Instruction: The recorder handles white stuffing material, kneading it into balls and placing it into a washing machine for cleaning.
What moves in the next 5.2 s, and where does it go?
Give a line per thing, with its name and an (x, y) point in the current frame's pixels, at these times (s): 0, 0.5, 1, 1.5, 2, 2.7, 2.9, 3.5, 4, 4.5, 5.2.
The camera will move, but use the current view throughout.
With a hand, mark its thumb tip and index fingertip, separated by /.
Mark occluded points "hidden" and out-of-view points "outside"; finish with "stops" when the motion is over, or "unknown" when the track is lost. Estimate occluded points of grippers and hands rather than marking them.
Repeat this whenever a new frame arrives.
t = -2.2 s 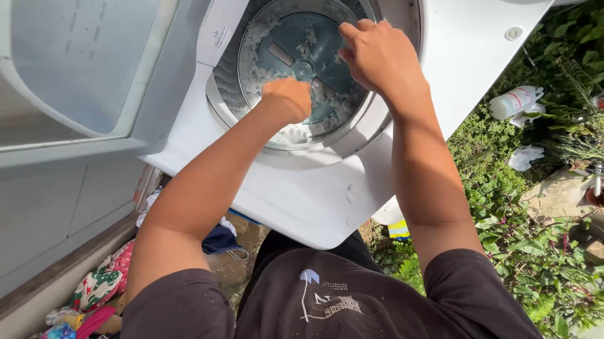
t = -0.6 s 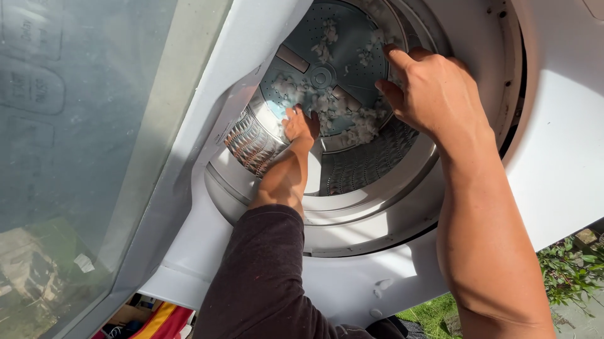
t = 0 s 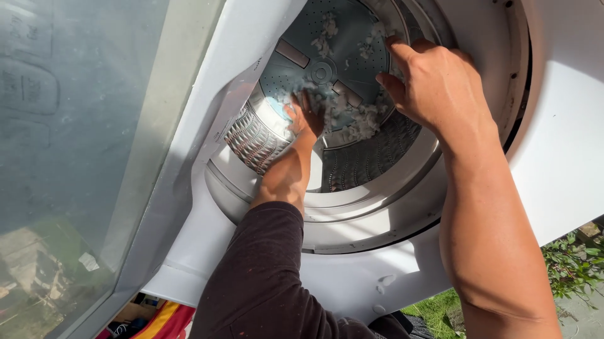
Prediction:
large clump of white stuffing: (342, 113) (351, 120) (330, 113) (317, 106) (313, 113) (314, 120) (319, 125) (344, 162) outside outside (441, 293)
left hand: (327, 105)/(302, 88) (361, 41)/(346, 18) (361, 117)/(346, 94) (400, 76)/(393, 44) (337, 148)/(344, 141) (355, 132)/(326, 110) (349, 138)/(333, 122) (353, 154)/(344, 129) (368, 330)/(372, 279) outside (438, 302)/(446, 284)
right hand: (381, 79)/(392, 50) (385, 74)/(394, 43) (384, 72)/(394, 40) (382, 66)/(392, 46) (375, 72)/(381, 41) (370, 72)/(378, 40) (366, 72)/(374, 40) (354, 116)/(367, 82) outside/(449, 258) outside (453, 296)/(448, 280)

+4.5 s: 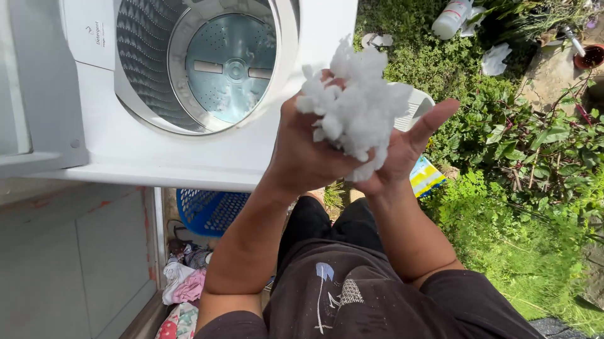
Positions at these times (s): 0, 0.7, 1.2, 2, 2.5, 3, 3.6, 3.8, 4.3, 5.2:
large clump of white stuffing: (357, 104) (452, 171) (415, 155) hidden hidden hidden hidden hidden hidden hidden
small clump of white stuffing: hidden hidden hidden hidden (262, 93) (262, 93) (262, 93) (262, 93) (243, 94) (257, 100)
left hand: (371, 155)/(354, 96) (458, 183)/(450, 160) (422, 162)/(401, 150) (414, 158)/(403, 142) (256, 83)/(250, 68) (229, 30)/(226, 34) (269, 12)/outside (275, 26)/(261, 7) (270, 70)/(275, 52) (244, 91)/(244, 76)
right hand: (448, 111)/(346, 88) (468, 169)/(454, 160) (444, 158)/(437, 155) (425, 144)/(407, 124) (260, 38)/(259, 34) outside outside outside outside outside

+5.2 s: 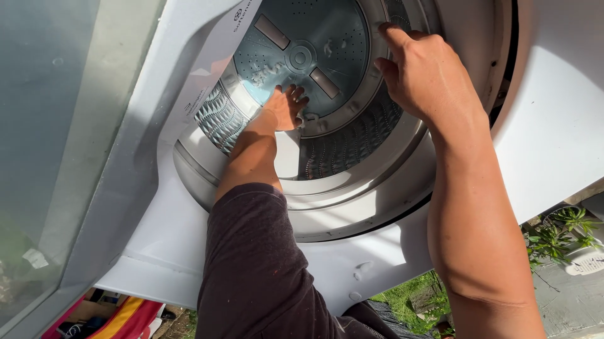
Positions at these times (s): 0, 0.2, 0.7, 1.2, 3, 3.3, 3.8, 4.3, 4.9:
small clump of white stuffing: (300, 117) (294, 112) (290, 108) (258, 74) outside outside (396, 295) (414, 272) hidden
left hand: (298, 125)/(307, 103) (330, 113)/(306, 87) (308, 116)/(310, 105) (283, 61)/(266, 59) outside outside (402, 292)/(402, 292) (414, 257)/(402, 237) (412, 337)/(415, 321)
right hand: (380, 62)/(383, 27) (381, 61)/(388, 30) (378, 67)/(383, 35) (376, 71)/(379, 39) outside outside (400, 312)/(406, 304) (428, 289)/(435, 272) (413, 334)/(424, 307)

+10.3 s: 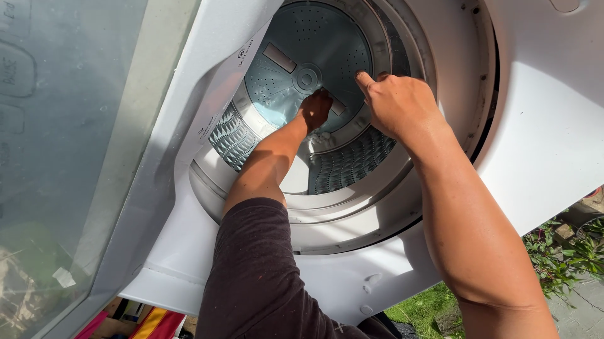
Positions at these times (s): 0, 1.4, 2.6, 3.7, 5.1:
tiny wad of white stuffing: (319, 102) (304, 133) (319, 146) outside hidden
left hand: (323, 109)/(325, 106) (315, 143)/(311, 132) (338, 150)/(334, 150) outside (420, 290)/(418, 276)
right hand: (379, 91)/(362, 75) (358, 107)/(356, 76) (366, 103)/(362, 64) outside (437, 291)/(435, 276)

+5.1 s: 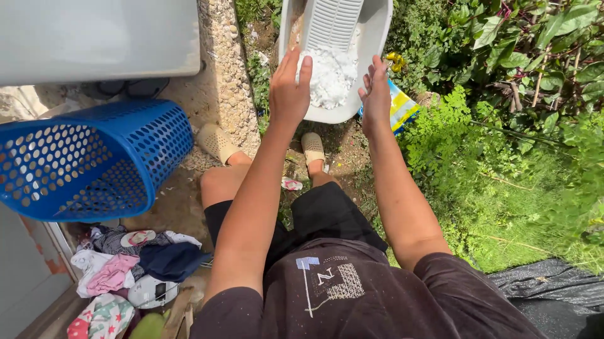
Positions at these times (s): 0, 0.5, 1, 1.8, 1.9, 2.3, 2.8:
left hand: (306, 61)/(296, 48) outside unknown
right hand: (382, 67)/(375, 58) (33, 151)/(34, 115) unknown

